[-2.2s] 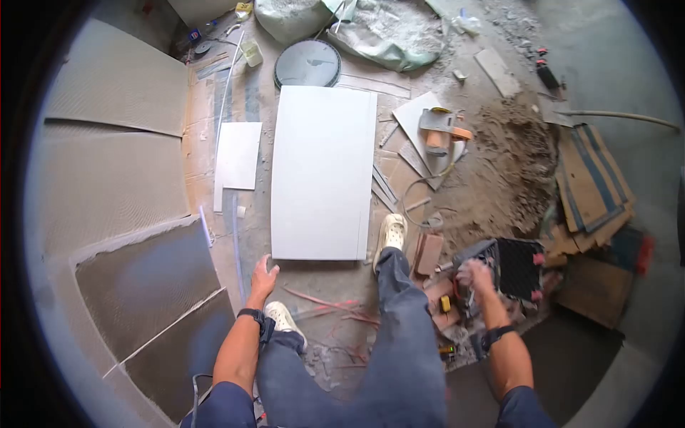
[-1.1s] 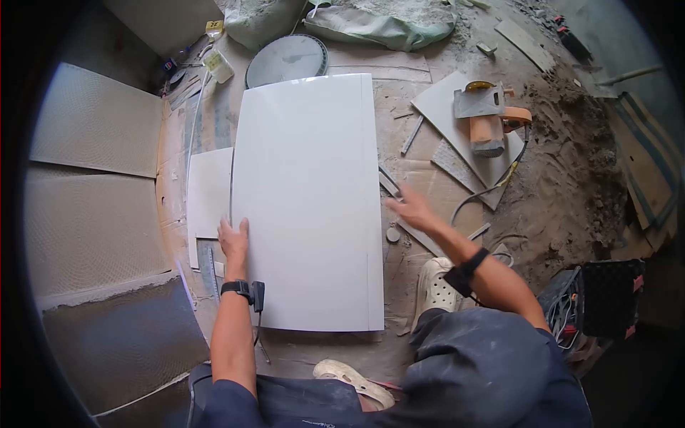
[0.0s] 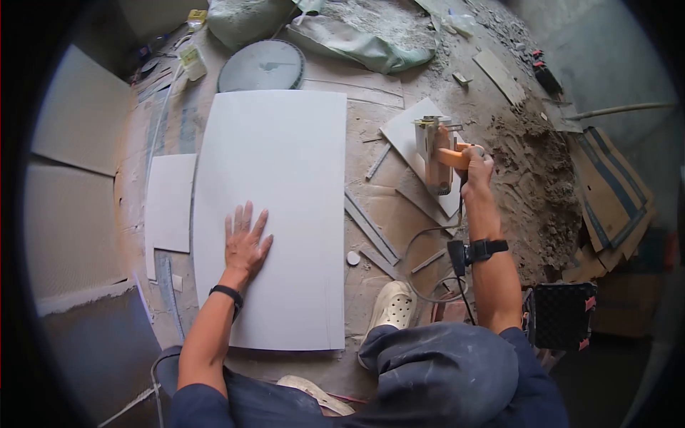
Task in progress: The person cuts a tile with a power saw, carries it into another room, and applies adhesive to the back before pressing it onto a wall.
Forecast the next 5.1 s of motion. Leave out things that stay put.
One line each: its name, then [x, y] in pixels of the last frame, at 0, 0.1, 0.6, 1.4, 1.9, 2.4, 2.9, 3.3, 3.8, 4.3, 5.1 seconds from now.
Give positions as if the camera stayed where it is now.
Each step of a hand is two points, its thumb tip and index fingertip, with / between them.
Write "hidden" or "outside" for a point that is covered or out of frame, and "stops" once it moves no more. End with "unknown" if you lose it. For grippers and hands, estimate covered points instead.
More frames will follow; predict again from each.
orange and grey power saw: [442, 154] [437, 157] [410, 155] [369, 82] [363, 81] [364, 84] [363, 85] stops
left hand: [270, 237]/[265, 210] [270, 237]/[265, 210] [264, 225]/[255, 202] [264, 214]/[253, 190] unknown
right hand: [470, 148]/[472, 148] [456, 154]/[457, 149] [425, 137]/[426, 138] [373, 73]/[376, 74] [367, 75]/[370, 72] [367, 76]/[370, 75] [367, 79]/[369, 76] [366, 77]/[368, 80] stops

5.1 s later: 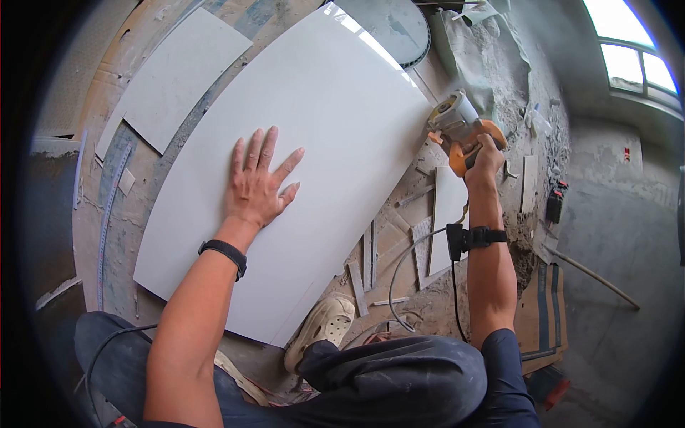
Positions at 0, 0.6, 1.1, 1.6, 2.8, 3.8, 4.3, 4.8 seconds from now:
orange and grey power saw: [463, 131] [461, 132] [460, 133] [458, 136] [453, 143] [449, 148] [447, 151] [445, 156]
right hand: [480, 133]/[479, 136] [478, 136]/[476, 139] [476, 137]/[475, 140] [476, 141]/[474, 143] [470, 148]/[468, 147] [467, 156]/[465, 154] [465, 159]/[463, 156] [463, 164]/[461, 163]

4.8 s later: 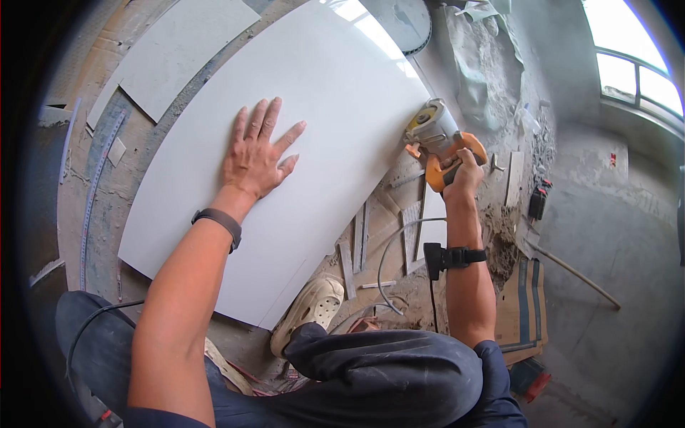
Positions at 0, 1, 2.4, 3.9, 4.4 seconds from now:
orange and grey power saw: [442, 140] [438, 148] [431, 156] [423, 168] [420, 171]
right hand: [459, 149]/[457, 148] [455, 157]/[454, 154] [449, 167]/[449, 162] [444, 176]/[441, 180] [440, 180]/[439, 175]

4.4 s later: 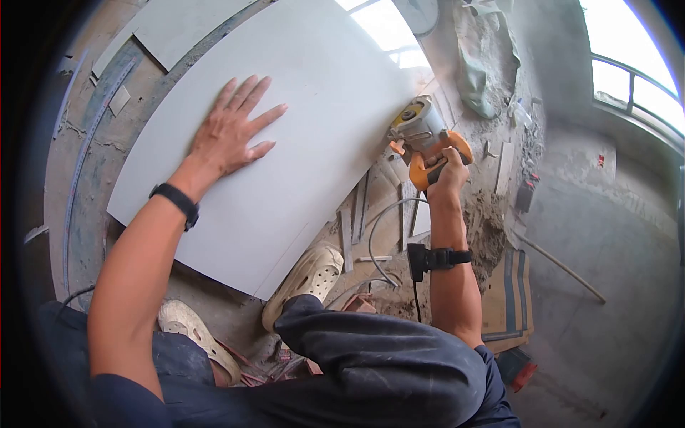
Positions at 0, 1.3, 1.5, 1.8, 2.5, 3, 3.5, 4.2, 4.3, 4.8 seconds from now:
orange and grey power saw: [426, 139] [421, 146] [419, 147] [418, 150] [416, 154] [412, 158] [409, 163] [406, 167] [405, 169] [403, 173]
right hand: [445, 148]/[444, 144] [440, 156]/[439, 154] [439, 158]/[437, 156] [439, 159]/[436, 163] [435, 165]/[432, 167] [431, 170]/[431, 166] [429, 174]/[429, 168] [425, 179]/[424, 174] [425, 180]/[424, 179] [422, 183]/[421, 183]

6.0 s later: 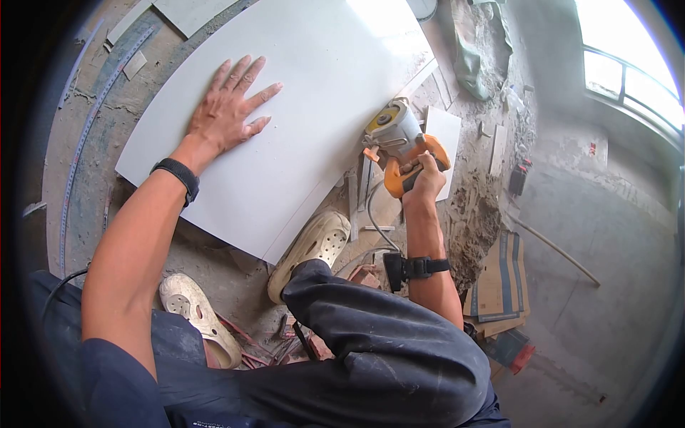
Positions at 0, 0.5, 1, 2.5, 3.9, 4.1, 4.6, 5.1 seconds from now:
orange and grey power saw: [404, 143] [401, 146] [399, 149] [422, 217] [398, 181] stops
right hand: [421, 156]/[420, 150] [419, 159]/[419, 154] [416, 163]/[416, 157] [443, 229]/[442, 225] [415, 193]/[417, 182] stops

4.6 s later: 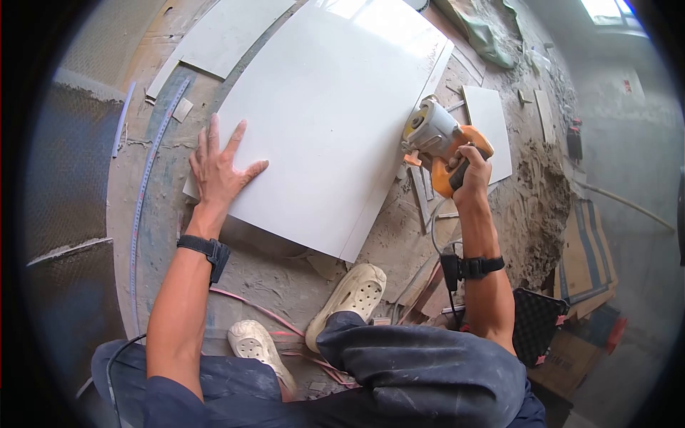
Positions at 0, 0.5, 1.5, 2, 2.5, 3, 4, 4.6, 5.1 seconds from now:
orange and grey power saw: [444, 142] [443, 143] [441, 143] [440, 144] [439, 144] [438, 147] [434, 154] [432, 161] [430, 164]
right hand: [462, 148]/[462, 141] [462, 146]/[460, 142] [460, 148]/[460, 143] [460, 149]/[460, 145] [458, 149]/[458, 145] [458, 153]/[457, 150] [454, 162]/[454, 157] [453, 168]/[452, 163] [451, 173]/[452, 166]

